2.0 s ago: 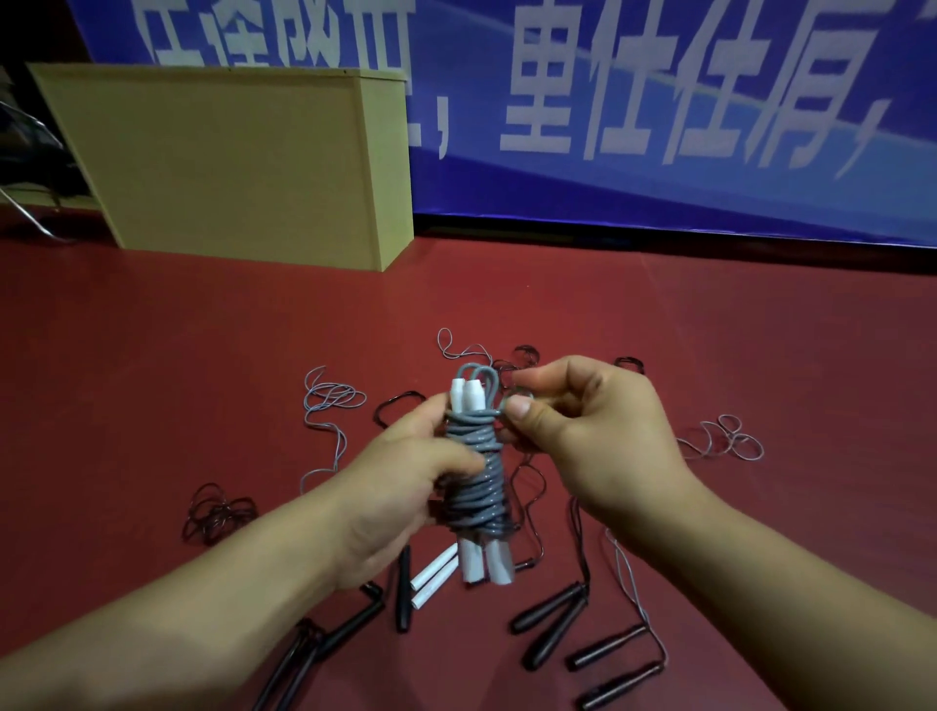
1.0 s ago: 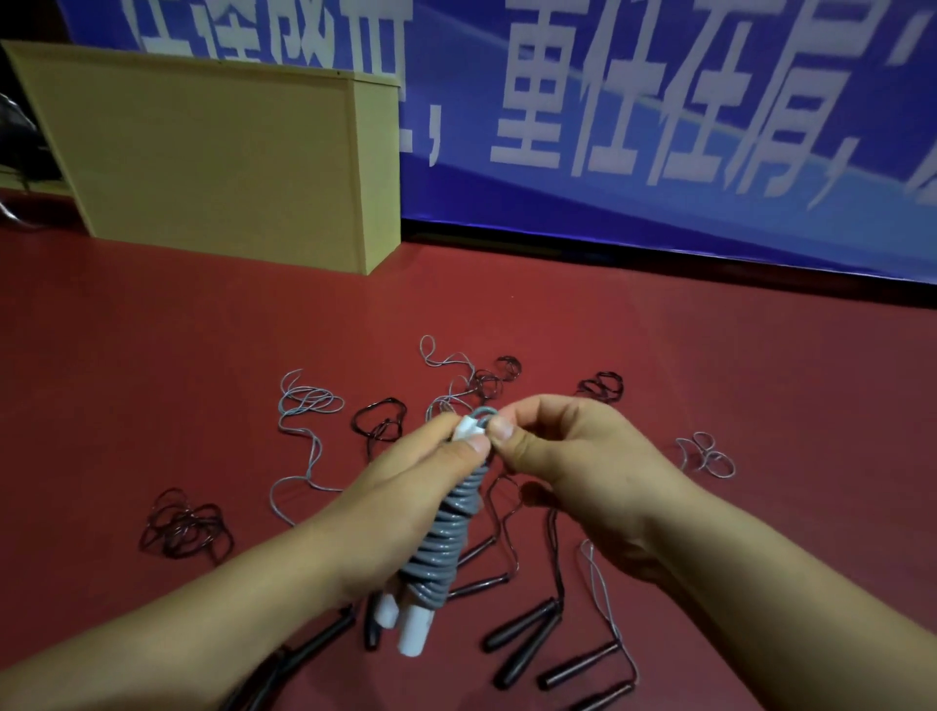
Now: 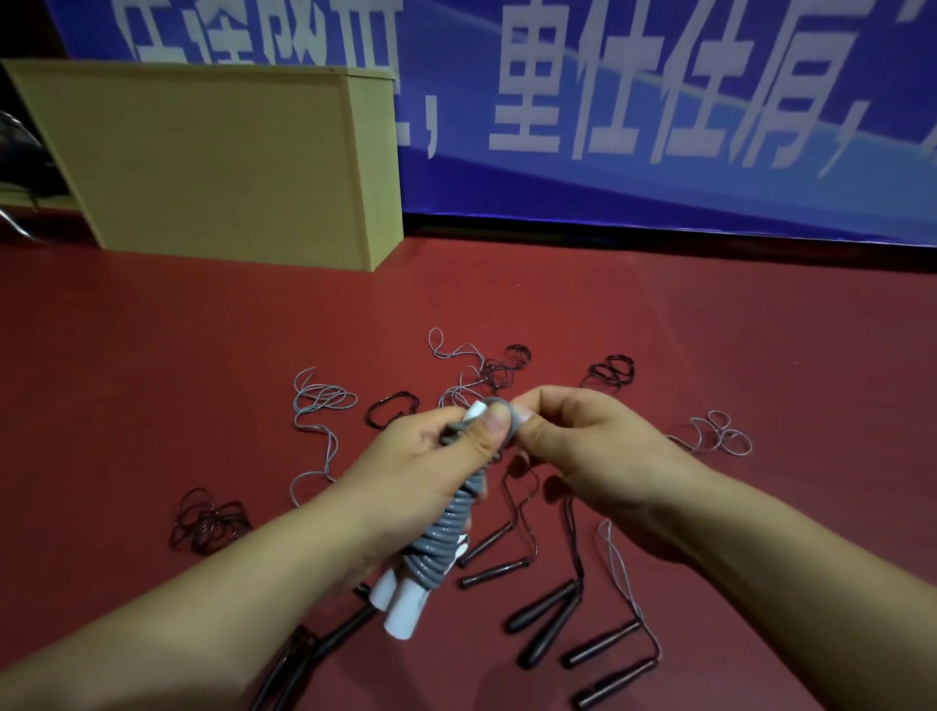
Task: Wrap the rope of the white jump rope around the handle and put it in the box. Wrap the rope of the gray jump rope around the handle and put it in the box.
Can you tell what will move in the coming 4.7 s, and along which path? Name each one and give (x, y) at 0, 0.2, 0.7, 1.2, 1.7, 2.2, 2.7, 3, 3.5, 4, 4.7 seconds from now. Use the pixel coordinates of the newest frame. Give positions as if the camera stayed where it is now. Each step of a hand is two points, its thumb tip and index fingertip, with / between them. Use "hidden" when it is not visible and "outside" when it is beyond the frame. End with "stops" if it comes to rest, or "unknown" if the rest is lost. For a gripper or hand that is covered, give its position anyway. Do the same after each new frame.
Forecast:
jump rope with white handles and gray cord: (444, 525) (478, 447) (334, 438) outside outside outside hidden hidden hidden hidden hidden
gray jump rope with black handles: (612, 658) (612, 658) (612, 658) (612, 658) (612, 658) (612, 658) (612, 658) (612, 658) (612, 658) (616, 663) (635, 666)
left hand: (508, 410)/(507, 449) (536, 450)/(473, 460) (385, 429)/(349, 443) (41, 535)/(20, 599) outside outside outside (283, 604)/(249, 613) (598, 623)/(568, 634) (621, 689)/(592, 627) (631, 678)/(625, 671)
right hand: (501, 410)/(494, 437) (529, 426)/(530, 440) (403, 415)/(396, 429) (90, 512)/(59, 537) outside outside outside (325, 588)/(337, 606) (673, 619)/(689, 658) (641, 686)/outside (707, 631)/(705, 625)

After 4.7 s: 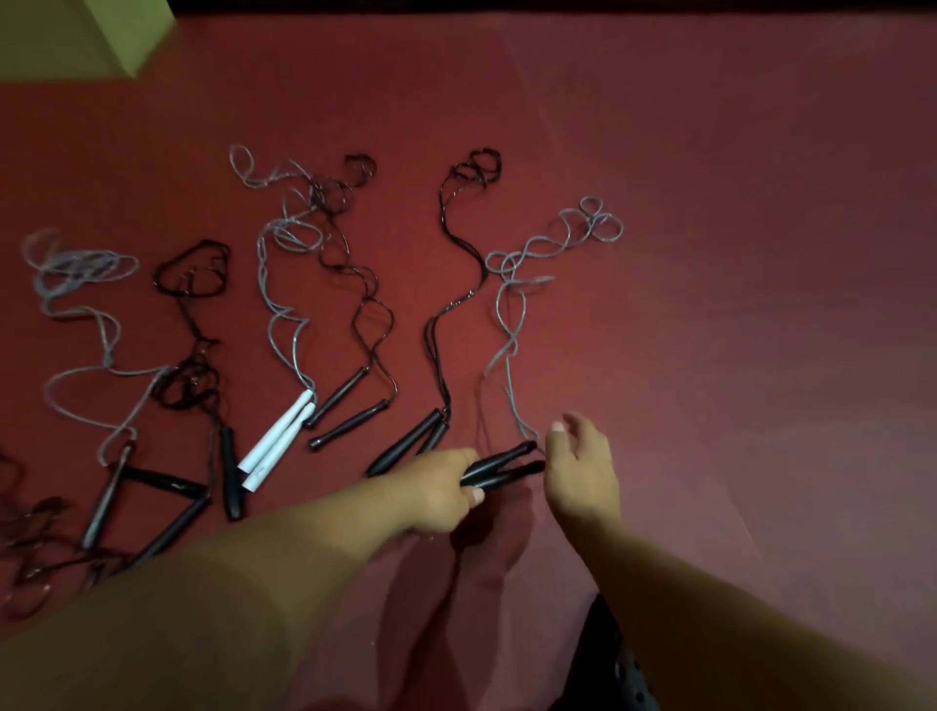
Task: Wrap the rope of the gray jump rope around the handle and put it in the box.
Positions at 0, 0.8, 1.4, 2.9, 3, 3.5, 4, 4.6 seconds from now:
gray jump rope with black handles: (498, 469) (221, 250) outside (76, 311) (129, 354) (140, 534) (145, 323) (131, 335)
left hand: (481, 488)/(477, 483) outside unknown
right hand: (557, 422)/(559, 415) outside/(76, 275) unknown

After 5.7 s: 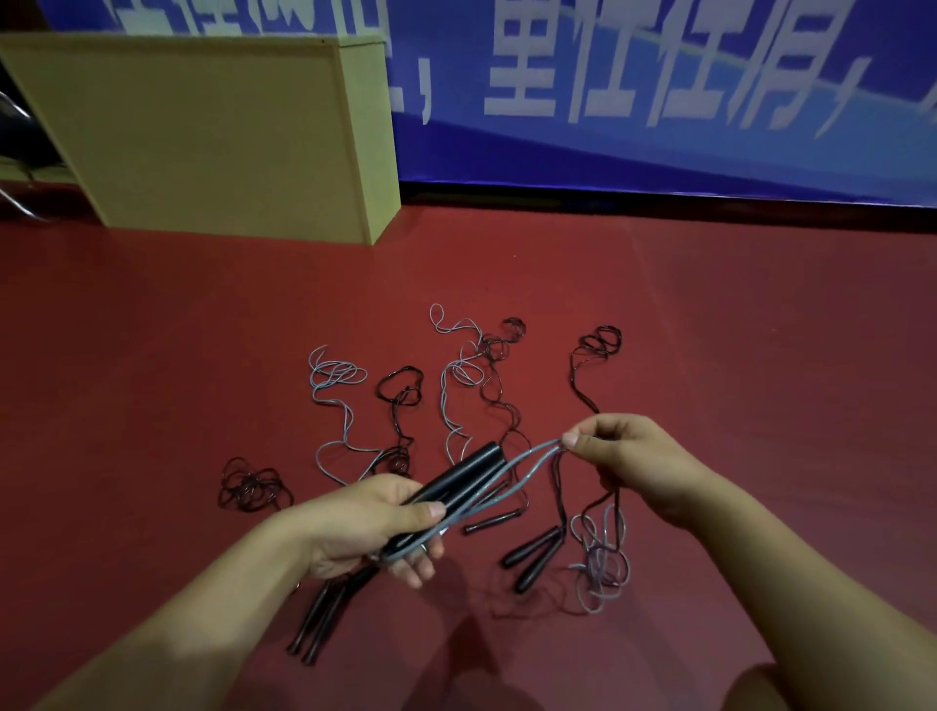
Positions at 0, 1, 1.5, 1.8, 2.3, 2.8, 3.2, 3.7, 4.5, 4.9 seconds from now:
gray jump rope with black handles: (444, 500) (460, 510) (469, 522) (490, 524) (440, 444) (414, 423) (393, 413) (403, 416) (508, 530) (465, 444)
left hand: (449, 507)/(450, 528) (463, 509)/(469, 537) (475, 501)/(475, 540) unknown
right hand: (560, 442)/(566, 451) (566, 424)/(566, 431) (567, 412)/(564, 418) (558, 430)/(555, 428) (521, 470)/(532, 496) (521, 463)/(516, 469) (501, 476)/(506, 468) (508, 484)/(509, 509) (542, 443)/(543, 447) (513, 470)/(520, 491)

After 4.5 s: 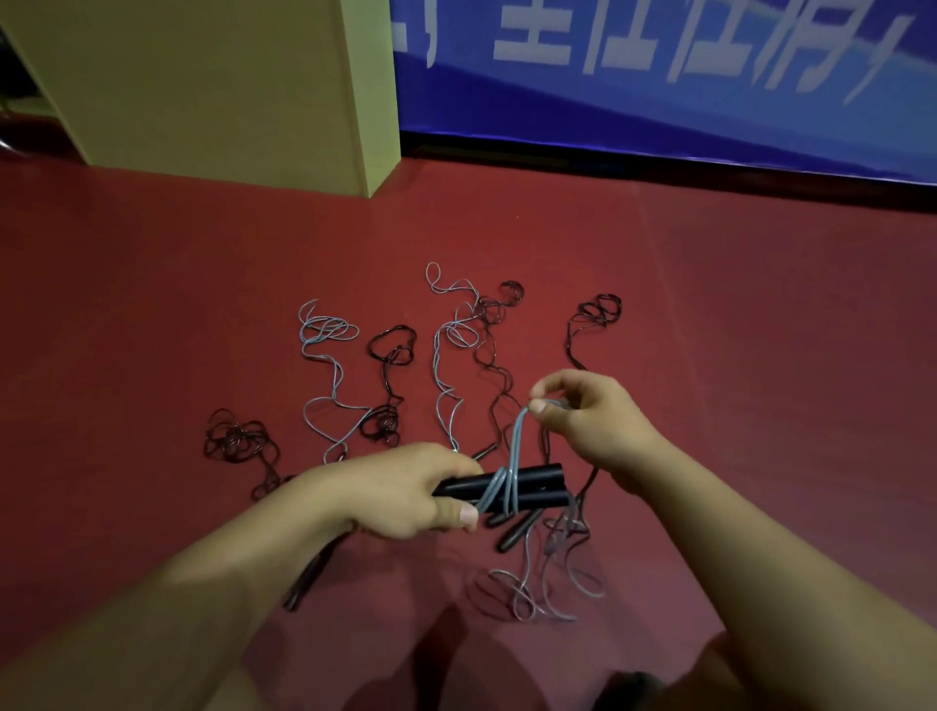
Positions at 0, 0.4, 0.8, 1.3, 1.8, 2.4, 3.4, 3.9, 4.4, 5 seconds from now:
gray jump rope with black handles: (490, 490) (450, 399) (404, 388) (432, 421) (485, 498) (427, 371) (438, 412) (492, 487) (473, 492) (488, 448)
left hand: (479, 514)/(479, 515) (461, 426)/(463, 427) (409, 407)/(417, 410) (423, 441)/(428, 436) (472, 525)/(482, 521) (435, 395)/(442, 394) (424, 432)/(425, 438) (464, 498)/(476, 491) (450, 507)/(461, 497) (475, 479)/(494, 466)
right hand: (532, 403)/(532, 407) (499, 428)/(505, 451) (506, 433)/(506, 449) (492, 446)/(493, 463) (516, 423)/(516, 432) (488, 417)/(506, 432) (498, 433)/(508, 445) (525, 427)/(520, 430) (519, 417)/(515, 416) (518, 436)/(489, 413)

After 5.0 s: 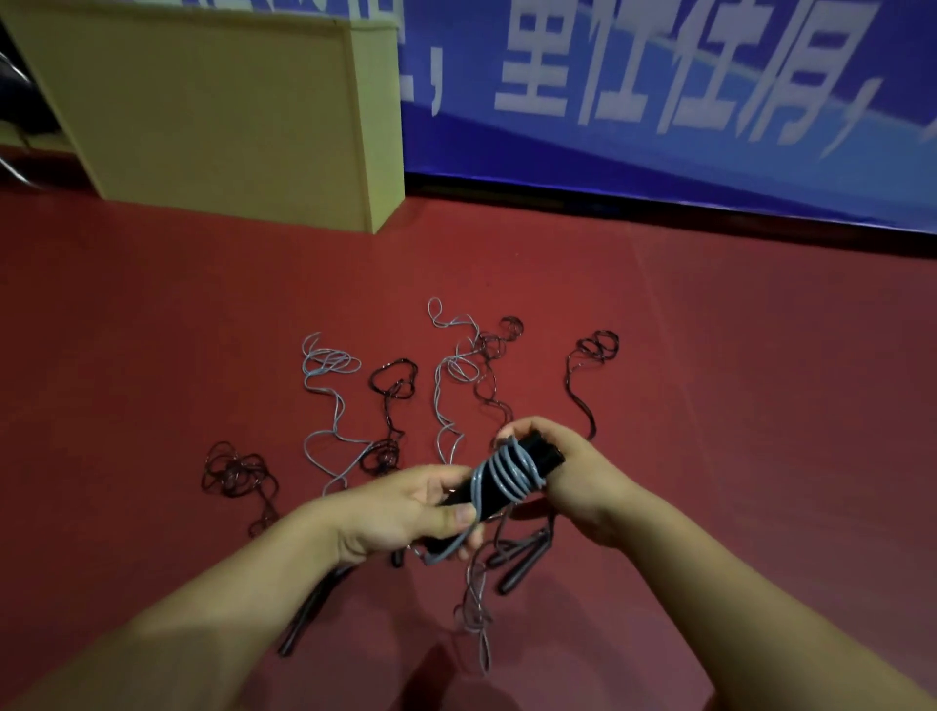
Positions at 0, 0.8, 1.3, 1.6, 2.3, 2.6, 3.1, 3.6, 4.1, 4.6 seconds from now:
gray jump rope with black handles: (495, 485) (438, 404) (428, 400) (418, 407) (410, 411) (447, 454) (502, 534) (484, 444) (431, 410) (430, 425)
left hand: (483, 517)/(502, 504) (435, 430)/(454, 432) (424, 425)/(442, 427) (411, 426)/(427, 433) (397, 433)/(410, 436) (430, 473)/(425, 480) (480, 543)/(470, 540) (459, 464)/(472, 472) (421, 450)/(424, 446) (411, 445)/(410, 443)
right hand: (524, 473)/(495, 451) (504, 464)/(488, 453) (507, 468)/(494, 484) (475, 497)/(492, 514) (481, 465)/(492, 490) (474, 474)/(495, 490) (512, 467)/(524, 463) (508, 457)/(511, 473) (469, 486)/(480, 506) (477, 479)/(507, 503)

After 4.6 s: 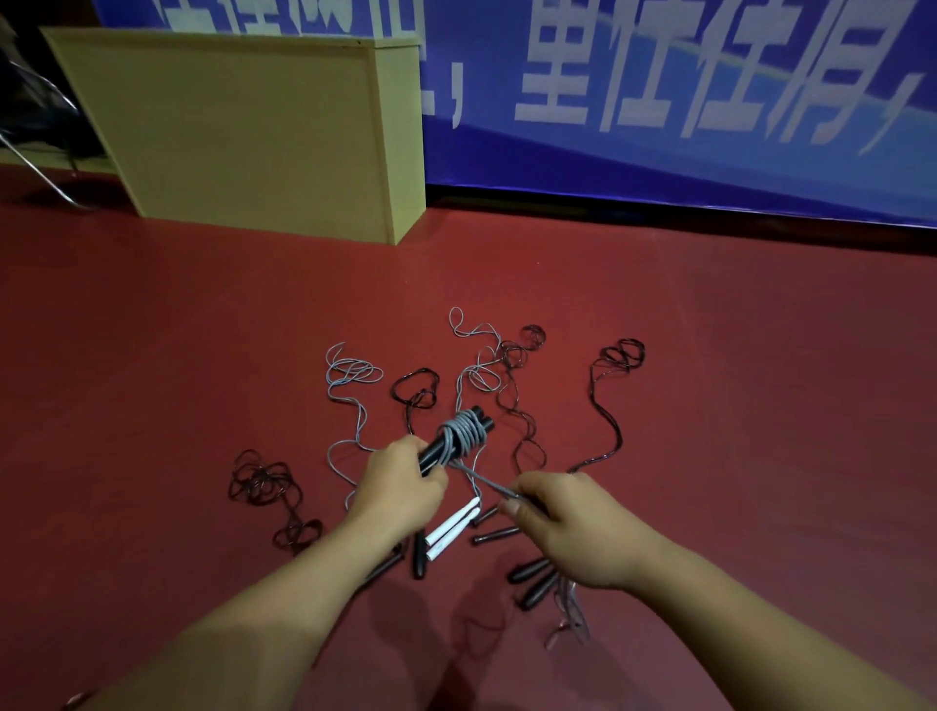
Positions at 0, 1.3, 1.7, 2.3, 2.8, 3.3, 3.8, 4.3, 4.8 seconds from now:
gray jump rope with black handles: (454, 441) (560, 504) (488, 428) (469, 437) (488, 485) (534, 545) (527, 518) (545, 569) (515, 436)
left hand: (435, 461)/(433, 460) (528, 524)/(519, 541) (479, 459)/(478, 466) (455, 455)/(442, 454) (470, 499)/(453, 497) (516, 558)/(497, 549) (502, 533)/(479, 534) (520, 576)/(498, 571) (499, 455)/(490, 482)
right hand: (502, 499)/(534, 525) (559, 500)/(560, 502) (503, 489)/(522, 508) (496, 489)/(518, 519) (519, 488)/(533, 504) (518, 502)/(524, 507) (552, 477)/(554, 486) (519, 510)/(534, 500) (517, 473)/(528, 502)

